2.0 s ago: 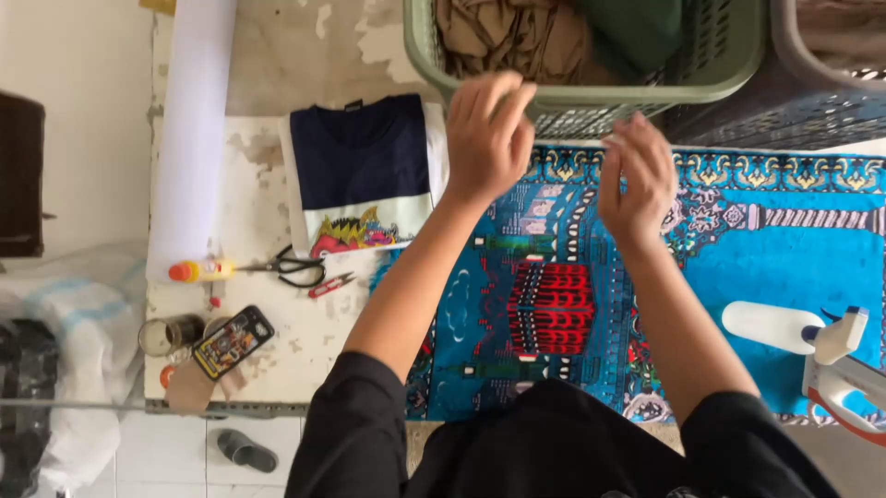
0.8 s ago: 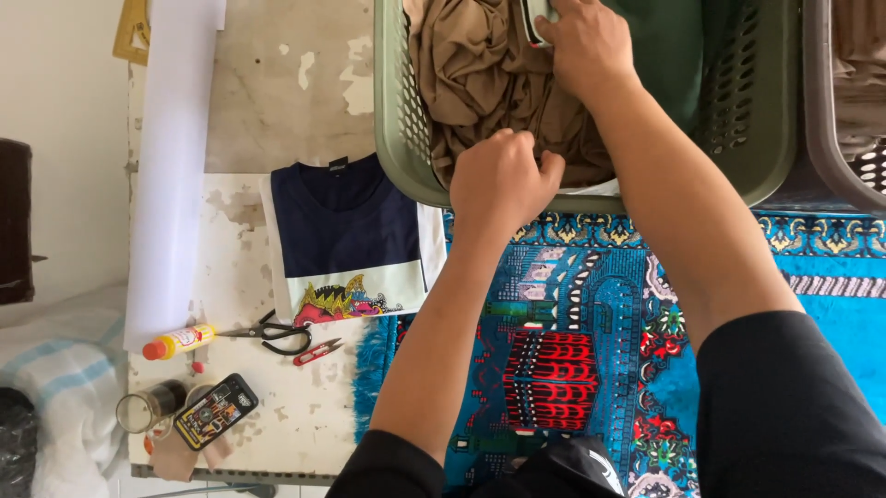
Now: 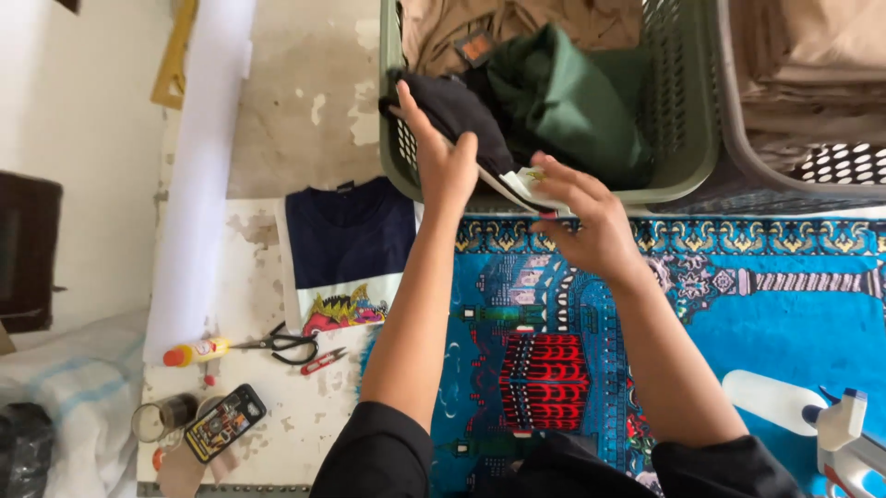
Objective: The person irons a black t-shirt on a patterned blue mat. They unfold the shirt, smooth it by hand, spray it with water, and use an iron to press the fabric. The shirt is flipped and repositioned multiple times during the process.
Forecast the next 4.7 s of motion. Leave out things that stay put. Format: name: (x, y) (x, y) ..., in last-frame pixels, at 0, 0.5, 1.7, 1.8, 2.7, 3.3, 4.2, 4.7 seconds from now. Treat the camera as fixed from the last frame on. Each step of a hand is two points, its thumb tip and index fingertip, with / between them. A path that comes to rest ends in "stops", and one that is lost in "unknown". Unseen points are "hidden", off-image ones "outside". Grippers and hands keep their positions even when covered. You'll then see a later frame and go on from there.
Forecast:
black t-shirt with printed panel: (473, 136) (508, 308) (528, 384) (561, 405) (564, 438) (523, 435) (483, 434) (473, 447)
left hand: (462, 139)/(400, 83) (486, 411)/(456, 375) outside outside (453, 493)/(419, 491) outside/(367, 450) (320, 470)/(331, 448) outside
right hand: (529, 218)/(531, 188) (598, 468)/(565, 447) (612, 463)/(602, 458) (645, 485)/(627, 472) outside/(621, 465) (642, 440)/(654, 404) (786, 480)/(768, 471) (752, 442)/(737, 413)

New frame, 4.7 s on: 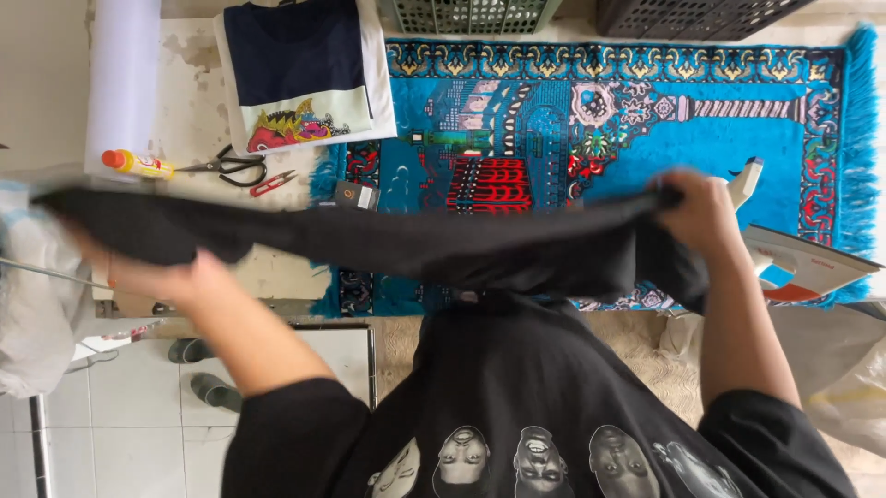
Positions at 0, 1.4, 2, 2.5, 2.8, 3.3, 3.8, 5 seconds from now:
black t-shirt with printed panel: (415, 242) (456, 147) (458, 151) (458, 151) (458, 151) (458, 151) (458, 151) (473, 181)
white spray bottle: (739, 190) (677, 198) (331, 268) (272, 249) stops
white and orange iron: (803, 268) (803, 268) (803, 268) (803, 268) (798, 264) outside outside hidden
left hand: (85, 233)/(60, 208) (447, 248)/(445, 227) (362, 265)/(315, 262) (304, 246)/(242, 257) (383, 283)/(348, 287) (472, 312)/(446, 300) (476, 321)/(462, 311) (466, 284)/(474, 274)
right hand: (659, 208)/(649, 183) (687, 194)/(703, 201) (449, 290)/(442, 267) (676, 300)/(705, 302) (774, 278)/(795, 294) outside outside (640, 229)/(647, 232)

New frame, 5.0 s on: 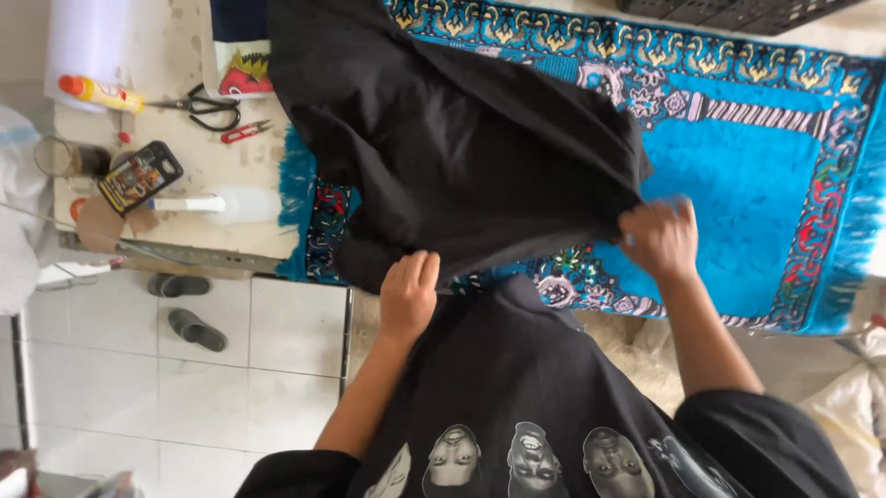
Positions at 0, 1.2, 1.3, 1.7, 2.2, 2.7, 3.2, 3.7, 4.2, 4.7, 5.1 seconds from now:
black t-shirt with printed panel: (457, 152) (589, 95) (562, 111) (563, 141) (550, 171) (552, 172) (551, 170) (551, 167) (553, 134) (593, 88) (560, 168)
left hand: (427, 264)/(436, 254) (355, 194)/(337, 173) (354, 195)/(335, 173) (340, 245)/(349, 234) (351, 245)/(324, 253) (330, 321)/(333, 318) (354, 292)/(339, 287) (385, 265)/(368, 276) (323, 166)/(354, 156) (282, 77)/(306, 45) (353, 221)/(352, 233)
right hand: (626, 228)/(631, 232) (820, 208)/(826, 190) (757, 231)/(769, 215) (741, 285)/(745, 276) (724, 322)/(723, 314) (735, 322)/(728, 306) (731, 303)/(733, 310) (741, 306)/(735, 298) (807, 222)/(787, 204) outside (752, 291)/(746, 279)

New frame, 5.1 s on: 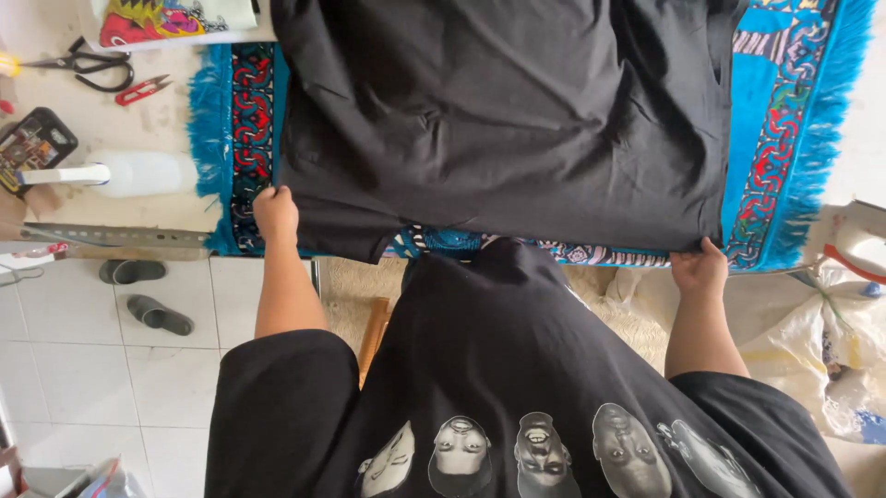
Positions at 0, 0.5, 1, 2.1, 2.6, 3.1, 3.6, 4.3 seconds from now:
black t-shirt with printed panel: (505, 118) (503, 122) (501, 121) (488, 109) (484, 110) (495, 91) (503, 78) (515, 37)
left hand: (281, 188)/(279, 201) (273, 234)/(278, 238) (272, 249)/(279, 246) (298, 115)/(275, 100) (393, 209)/(368, 172) (347, 168)/(303, 157) outside outside
right hand: (704, 236)/(699, 225) (700, 251)/(716, 255) (695, 264)/(712, 258) (605, 220)/(652, 204) (562, 212)/(578, 180) (695, 209)/(729, 196) (732, 147)/(746, 133) (723, 59)/(749, 24)

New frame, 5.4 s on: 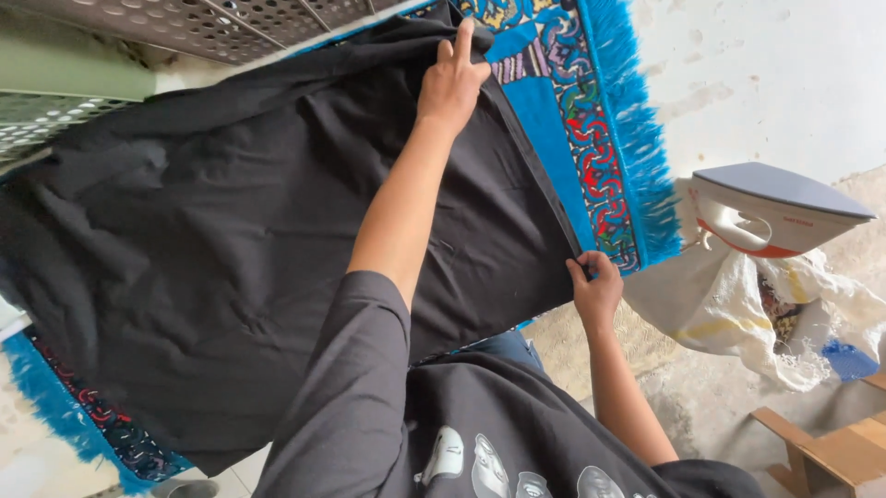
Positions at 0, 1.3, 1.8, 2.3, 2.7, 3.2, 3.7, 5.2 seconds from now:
black t-shirt with printed panel: (284, 235) (303, 240) (303, 240) (321, 254) (282, 286) (270, 302) (270, 302) (274, 355)
white spray bottle: outside outside outside outside outside outside (300, 461) (449, 428)
left hand: (466, 75)/(472, 81) (510, 296)/(517, 263) (414, 378)/(391, 344) (220, 434)/(192, 454) (192, 470)/(203, 484) outside outside/(272, 468) (204, 497)/(216, 474)
right hand: (572, 261)/(579, 262) (552, 301)/(571, 267) (521, 286)/(535, 256) (529, 322)/(551, 284) (494, 336)/(511, 295) (480, 348)/(498, 327) (323, 486)/(282, 441) (433, 454)/(427, 427)

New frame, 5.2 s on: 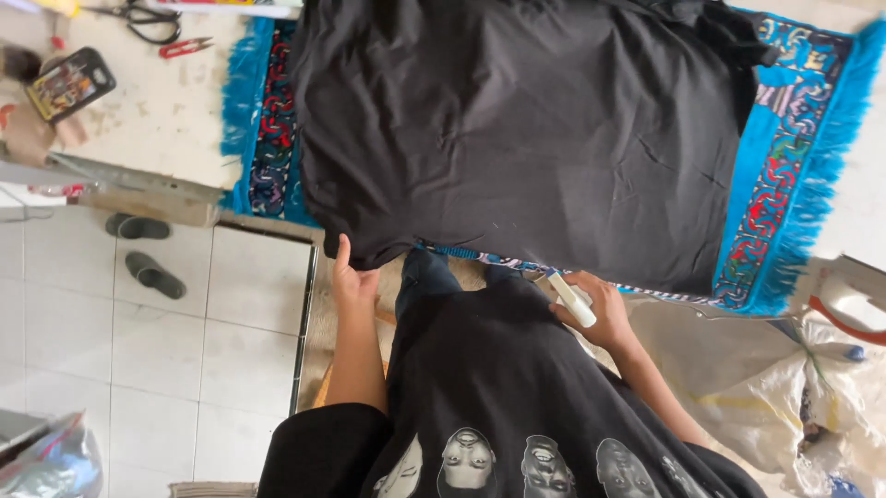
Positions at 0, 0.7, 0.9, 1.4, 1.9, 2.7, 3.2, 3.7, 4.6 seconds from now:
black t-shirt with printed panel: (519, 138) (476, 138) (476, 138) (504, 127) (510, 122) stops
white spray bottle: (572, 299) (489, 277) (469, 262) (454, 247) (558, 300) (592, 340) (649, 328) (757, 244) (810, 199)
left hand: (344, 224)/(353, 219) (317, 288)/(328, 295) (312, 218)/(306, 215) (319, 174)/(305, 176) (315, 172)/(305, 174) (433, 249)/(457, 225) (424, 242)/(447, 233) (441, 244)/(439, 232) (386, 245)/(384, 250)
right hand: (550, 308)/(558, 285) (463, 291)/(471, 269) (441, 275)/(447, 254) (416, 259)/(427, 235) (536, 281)/(554, 275) (580, 326)/(597, 325) (652, 306)/(667, 306) (785, 220)/(832, 214) (819, 323)/(863, 387)

